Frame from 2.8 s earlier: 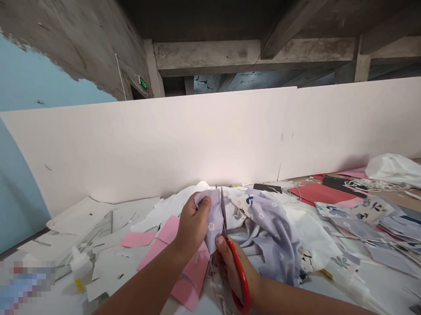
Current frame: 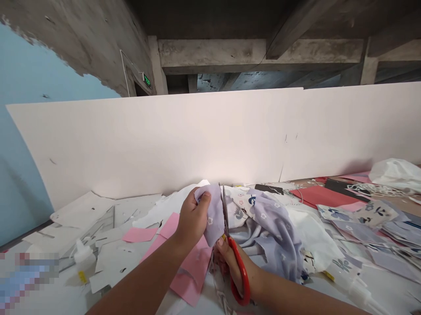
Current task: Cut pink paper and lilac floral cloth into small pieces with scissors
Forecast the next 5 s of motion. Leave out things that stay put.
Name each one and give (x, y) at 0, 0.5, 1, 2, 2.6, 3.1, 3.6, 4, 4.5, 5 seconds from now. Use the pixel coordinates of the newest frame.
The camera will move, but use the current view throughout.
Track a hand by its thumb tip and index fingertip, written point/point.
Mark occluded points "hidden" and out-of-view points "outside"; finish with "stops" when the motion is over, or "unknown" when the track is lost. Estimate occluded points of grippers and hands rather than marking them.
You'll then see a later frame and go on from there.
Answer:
lilac floral cloth piece with pink paper backing: (213, 214) (213, 217) (215, 219) (214, 217) (211, 214) (209, 212) (209, 213) (206, 205) stops
left hand: (209, 192)/(210, 196) (209, 194)/(210, 200) (213, 197)/(214, 204) (210, 196)/(212, 203) (207, 193)/(209, 199) (205, 192)/(207, 198) (204, 191)/(207, 197) (197, 184)/(200, 188) (197, 184)/(202, 191) (200, 186)/(204, 192)

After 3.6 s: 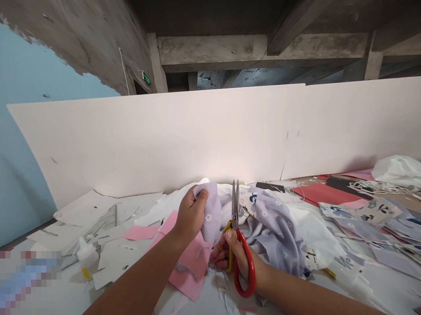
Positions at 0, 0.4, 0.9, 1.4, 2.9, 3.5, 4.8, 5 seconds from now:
red and yellow handled scissors: (236, 227) (225, 233) (226, 235) (227, 235) (226, 235) (225, 235) (226, 232) (231, 231)
left hand: (205, 189)/(208, 195) (198, 182)/(201, 186) (198, 182)/(203, 189) stops
right hand: (226, 228)/(216, 255) (217, 255)/(216, 252) (220, 247)/(215, 255) (220, 243)/(221, 260) (218, 239)/(223, 263) (215, 238)/(223, 263) (213, 235)/(223, 271) (220, 230)/(220, 260)

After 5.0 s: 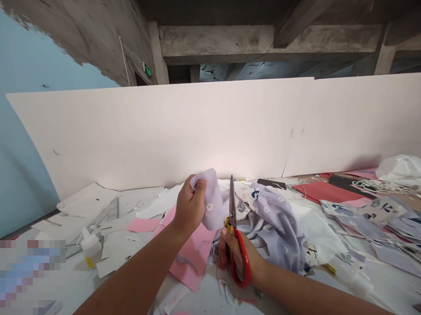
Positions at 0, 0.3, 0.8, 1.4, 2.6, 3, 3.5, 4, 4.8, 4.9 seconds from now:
red and yellow handled scissors: (233, 226) (245, 221) (245, 223) (249, 217) (256, 215) (256, 212) (265, 212) (236, 223) (228, 231) (229, 229)
lilac floral cloth piece with pink paper backing: (211, 199) (219, 211) (207, 212) (204, 246) (217, 236) (222, 229) (228, 221) (210, 199) (203, 192) (205, 193)
left hand: (202, 178)/(206, 184) (216, 188)/(217, 197) (209, 188)/(210, 197) (222, 229)/(219, 232) (219, 229)/(223, 216) (221, 213)/(223, 205) (229, 201)/(230, 202) (208, 178)/(208, 185) (196, 170)/(197, 173) (197, 171)/(199, 174)
right hand: (222, 225)/(222, 254) (227, 223)/(226, 231) (226, 229)/(226, 237) (226, 223)/(229, 228) (228, 220)/(229, 220) (231, 216)/(233, 219) (238, 209)/(240, 215) (224, 231)/(227, 243) (224, 244)/(219, 240) (226, 240)/(222, 243)

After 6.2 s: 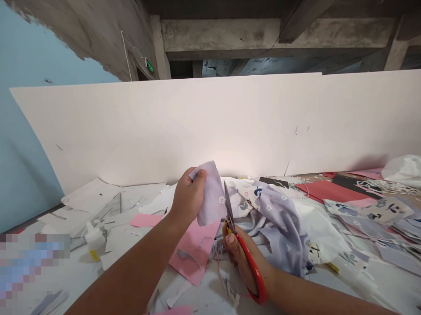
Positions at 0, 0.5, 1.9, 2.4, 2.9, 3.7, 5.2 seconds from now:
red and yellow handled scissors: (232, 227) (230, 225) (227, 227) (230, 228) (238, 223) (233, 232) (213, 259)
lilac floral cloth piece with pink paper backing: (211, 193) (210, 193) (207, 191) (207, 191) (216, 209) (204, 241) outside
left hand: (204, 170)/(205, 175) (203, 170)/(204, 173) (200, 169)/(202, 174) (200, 168)/(201, 175) (216, 181)/(210, 193) (193, 222)/(195, 224) outside
right hand: (226, 234)/(227, 247) (225, 232)/(227, 248) (218, 234)/(224, 246) (228, 253)/(222, 246) (230, 231)/(227, 238) (222, 249)/(229, 247) (206, 286)/(211, 274)

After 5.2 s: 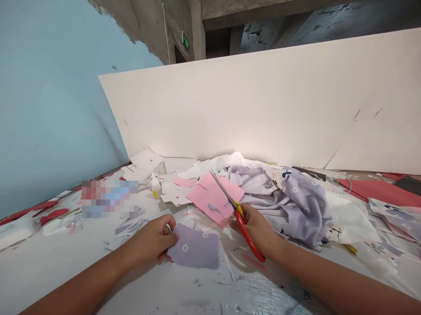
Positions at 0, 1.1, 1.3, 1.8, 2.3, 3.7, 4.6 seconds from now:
red and yellow handled scissors: (237, 210) (240, 211) (249, 202) (255, 200) (266, 194) (258, 195) (263, 197)
lilac floral cloth piece with pink paper backing: (194, 247) (203, 238) (231, 239) (235, 230) (235, 228) (229, 216) (226, 212)
left hand: (178, 235)/(175, 235) (188, 228)/(189, 226) (200, 221)/(208, 232) (219, 215)/(223, 207) (237, 233)/(236, 222) (215, 210)/(208, 213) (212, 207)/(205, 211)
right hand: (231, 223)/(235, 219) (232, 222)/(240, 220) (239, 209)/(243, 220) (237, 221)/(248, 217) (243, 207)/(255, 206) stops

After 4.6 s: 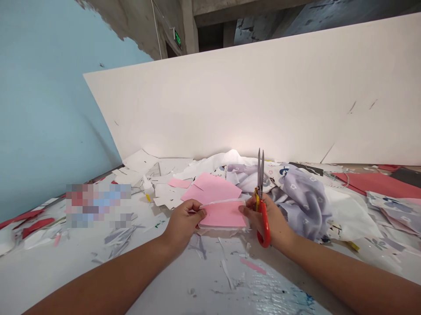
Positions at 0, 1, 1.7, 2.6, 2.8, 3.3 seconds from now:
lilac floral cloth piece with pink paper backing: (222, 214) (222, 219) (221, 221) (219, 215) (209, 196) (209, 166)
left hand: (207, 210)/(200, 214) (208, 216)/(208, 214) (214, 218)/(210, 209) (210, 216)/(207, 208) (200, 200)/(196, 194) (199, 164)/(197, 159)

